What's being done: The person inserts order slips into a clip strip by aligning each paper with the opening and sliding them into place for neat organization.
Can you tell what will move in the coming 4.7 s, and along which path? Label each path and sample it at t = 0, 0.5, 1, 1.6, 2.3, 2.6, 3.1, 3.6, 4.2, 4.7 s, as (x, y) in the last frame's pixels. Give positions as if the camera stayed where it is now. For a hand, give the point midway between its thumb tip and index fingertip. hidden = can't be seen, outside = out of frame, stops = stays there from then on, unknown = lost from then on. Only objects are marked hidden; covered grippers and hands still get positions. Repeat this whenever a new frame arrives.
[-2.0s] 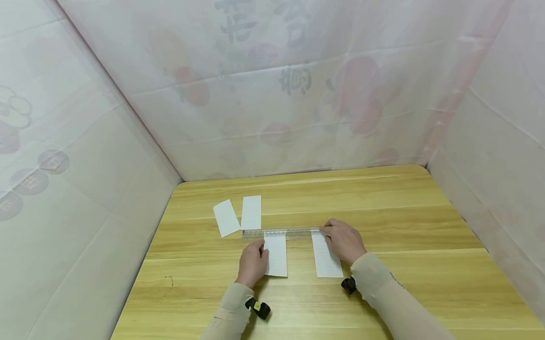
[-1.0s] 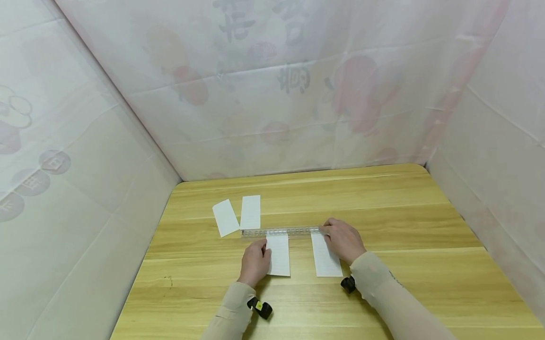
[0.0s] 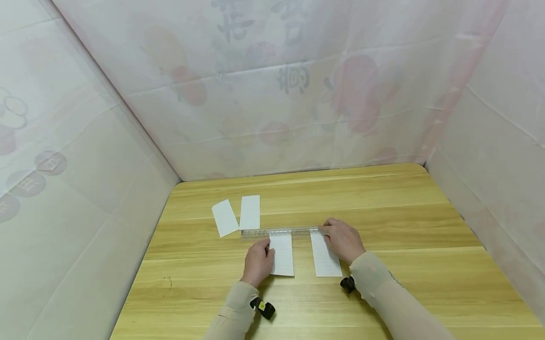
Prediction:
white paper order slip: (281, 253) (284, 253) (287, 253) (290, 253) (293, 253) (295, 253) (297, 253) stops
left hand: (280, 247) (283, 248) (287, 251) (289, 248) (291, 246) (292, 245) (295, 248) (298, 250) (297, 254) (297, 254)

